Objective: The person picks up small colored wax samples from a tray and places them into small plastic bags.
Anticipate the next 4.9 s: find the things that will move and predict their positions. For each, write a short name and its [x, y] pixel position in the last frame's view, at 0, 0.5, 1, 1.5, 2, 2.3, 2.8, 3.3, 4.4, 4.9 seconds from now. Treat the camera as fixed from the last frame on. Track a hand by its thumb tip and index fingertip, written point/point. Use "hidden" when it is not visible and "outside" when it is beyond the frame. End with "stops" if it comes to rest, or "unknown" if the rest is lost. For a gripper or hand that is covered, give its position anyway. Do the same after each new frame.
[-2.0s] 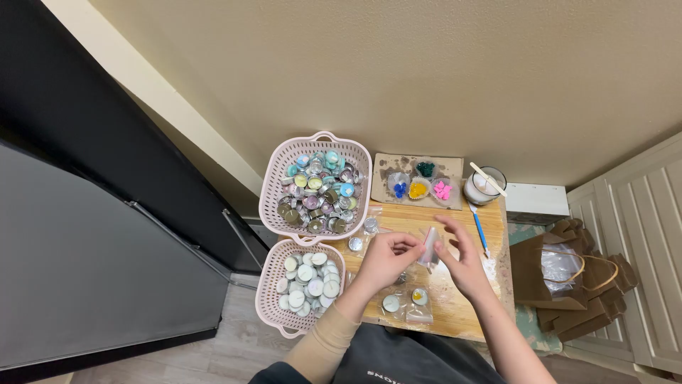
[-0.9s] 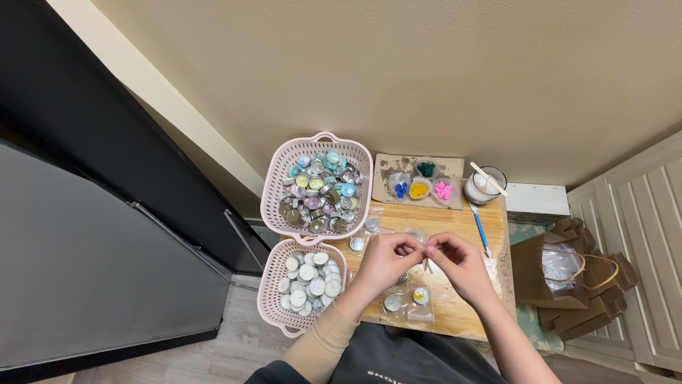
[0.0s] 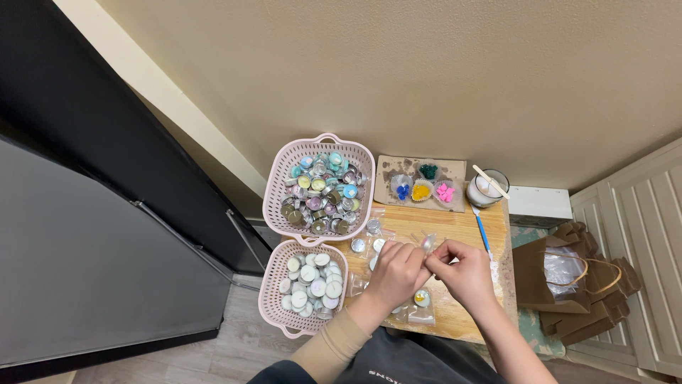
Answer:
small clear zip bag: [428, 246] [430, 250] [426, 259] [427, 263] [430, 261] [430, 260] [427, 257] [433, 258] [397, 250] [426, 250]
white tealight candle: [428, 243] [422, 245] [411, 257] [412, 262] [414, 261] [416, 260] [436, 257] [443, 259] [445, 261] hidden
pink wax piece: hidden [420, 242] hidden hidden hidden [418, 254] [436, 253] [443, 255] [445, 257] hidden
left hand: [429, 263]/[422, 260] [442, 288]/[433, 226] [441, 284]/[437, 245] [438, 281]/[436, 249] [440, 287]/[434, 251] [424, 277]/[426, 246] [418, 272]/[412, 246] [419, 253]/[419, 248] [389, 254]/[394, 254] [416, 260]/[419, 256]
right hand: [430, 259]/[435, 263] [447, 252]/[444, 254] [447, 256]/[452, 253] [432, 266]/[421, 263] [424, 263]/[419, 264] [435, 263]/[428, 258] [461, 257]/[453, 255] [464, 257]/[457, 254] [452, 260]/[457, 267] [431, 256]/[427, 249]

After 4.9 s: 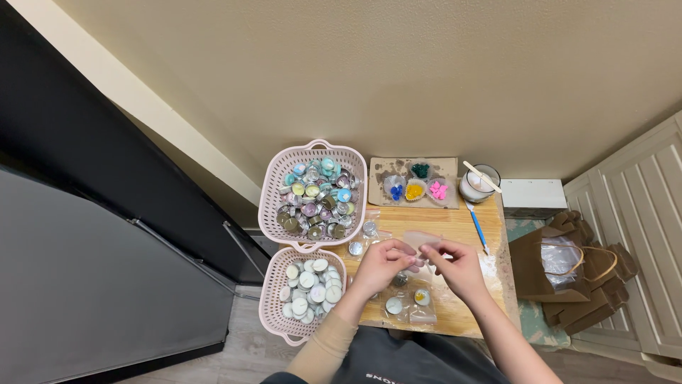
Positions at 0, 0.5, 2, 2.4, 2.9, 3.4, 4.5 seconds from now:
small clear zip bag: [420, 247] [414, 270] [561, 265] hidden hidden hidden hidden
white tealight candle: hidden hidden [440, 251] [440, 251] [439, 250] [437, 251] [401, 254]
pink wax piece: hidden hidden [438, 248] [438, 248] [438, 247] [437, 247] [443, 195]
left hand: [411, 259]/[413, 254] [410, 247]/[411, 247] [387, 266]/[391, 261] [388, 270]/[390, 259] [412, 298]/[412, 290] [425, 268]/[421, 247] [408, 265]/[397, 245]
right hand: [425, 253]/[421, 247] [428, 254]/[423, 249] [577, 263]/[575, 264] [560, 269]/[574, 261] [438, 255]/[441, 249] [435, 252]/[441, 250] [442, 195]/[447, 190]

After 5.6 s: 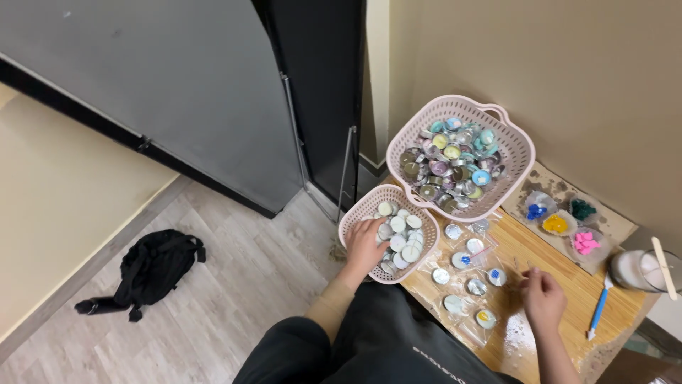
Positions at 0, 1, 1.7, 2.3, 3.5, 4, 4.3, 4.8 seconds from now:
small clear zip bag: [493, 272] [518, 269] [536, 302] [542, 310] [544, 303] [543, 298] [536, 295] [540, 301]
white tealight candle: [497, 276] [503, 273] [529, 301] [543, 301] hidden hidden [538, 295] [524, 288]
blue wax piece: [494, 274] [508, 272] hidden hidden hidden hidden hidden [522, 285]
left hand: [389, 244]/[384, 219] [486, 259]/[482, 230] [532, 293]/[533, 263] [532, 314]/[526, 307] [532, 300]/[534, 304] [529, 298]/[514, 298] [529, 286]/[523, 281] [535, 333]/[565, 299]
right hand: [534, 269]/[524, 275] [539, 283]/[536, 274] [542, 312]/[530, 311] [534, 308]/[523, 308] [531, 305]/[519, 302] [531, 300]/[523, 302] [533, 305]/[524, 307] [546, 313]/[543, 320]

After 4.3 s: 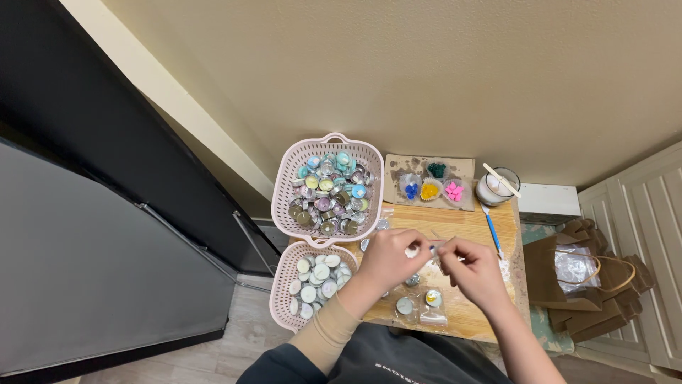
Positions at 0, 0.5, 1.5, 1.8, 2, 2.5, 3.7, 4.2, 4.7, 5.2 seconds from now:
small clear zip bag: [429, 251] [433, 255] [443, 242] [447, 244] [448, 243] [444, 244] [435, 259] [426, 260] [420, 261] [365, 242]
white tealight candle: [430, 250] [416, 253] [427, 237] [434, 238] [437, 237] [441, 244] [441, 257] [436, 259] [433, 259] [402, 256]
blue wax piece: hidden [414, 252] [433, 240] [436, 240] [434, 241] [435, 247] [426, 257] [418, 259] [406, 260] [352, 245]
left hand: [425, 245]/[421, 243] [448, 280]/[448, 240] [417, 245]/[423, 237] [420, 242]/[428, 243] [420, 241]/[427, 243] [423, 245]/[426, 244] [435, 290]/[424, 222] [424, 274]/[425, 245] [413, 273]/[414, 248] [366, 255]/[356, 229]
right hand: [443, 253]/[440, 258] [454, 252]/[457, 258] [457, 259]/[447, 248] [457, 256]/[449, 242] [461, 249]/[456, 239] [455, 251]/[453, 244] [461, 259]/[462, 259] [450, 263]/[451, 259] [442, 262]/[451, 258] [412, 257]/[418, 258]

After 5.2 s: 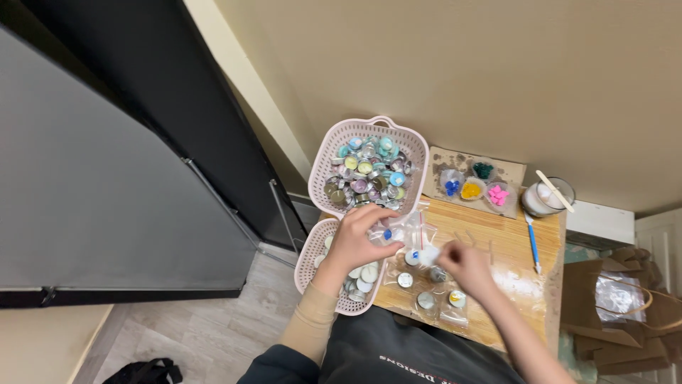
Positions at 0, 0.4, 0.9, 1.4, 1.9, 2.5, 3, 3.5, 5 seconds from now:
small clear zip bag: [402, 233] [368, 225] [375, 230] [436, 241] [478, 260] [470, 258] [471, 255] [451, 237] [370, 244]
white tealight candle: [429, 255] [372, 253] hidden hidden hidden hidden hidden hidden hidden
blue wax piece: [388, 234] [357, 230] [363, 234] [421, 241] [461, 256] [455, 255] [462, 256] [499, 247] hidden
left hand: [400, 246]/[396, 218] [369, 238]/[362, 211] [376, 244]/[370, 215] [434, 256]/[434, 224] [480, 272]/[492, 242] [473, 277]/[482, 242] [446, 240]/[450, 238] [428, 228]/[430, 223] [371, 246]/[374, 243]
right hand: [439, 258]/[446, 261] [376, 255]/[383, 252] [370, 255]/[380, 253] [467, 250]/[462, 240] [484, 272]/[464, 251] [468, 263]/[462, 256] [474, 266]/[470, 258] [508, 254]/[503, 247] [453, 182]/[453, 172]

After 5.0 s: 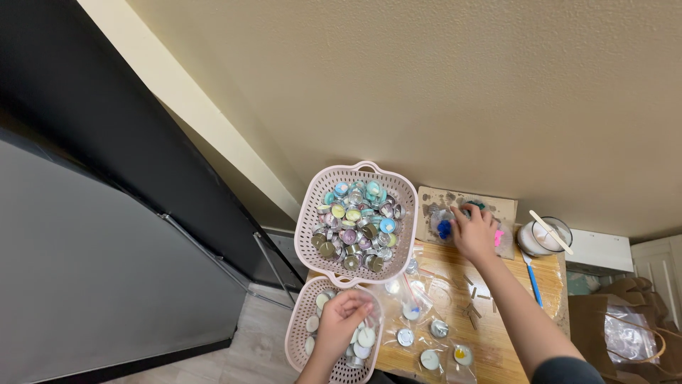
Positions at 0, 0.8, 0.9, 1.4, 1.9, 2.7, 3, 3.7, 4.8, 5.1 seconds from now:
small clear zip bag: [369, 306] [473, 323] [473, 345] [477, 352] [498, 381] [649, 330] [603, 334] hidden hidden hidden
zip bag with tealight and yellow wax: [461, 361] [461, 361] [461, 361] [461, 361] [461, 361] [461, 361] [461, 361] [461, 361] [450, 319] [445, 319]
left hand: [370, 309]/[373, 304] [462, 341]/[456, 327] [465, 327]/[464, 318] [488, 330]/[484, 329] [514, 363]/[511, 359] [396, 309]/[398, 296] [376, 324]/[379, 313] [379, 310]/[380, 298] [429, 321]/[435, 317] [415, 318]/[429, 323]
right hand: [452, 223]/[451, 212] [502, 317]/[489, 316] [496, 327]/[484, 327] [497, 336]/[485, 328] [519, 364]/[505, 361] [673, 335]/[676, 338] [610, 336]/[618, 336] [505, 334]/[513, 318] [465, 315]/[468, 305] [475, 305]/[466, 300]

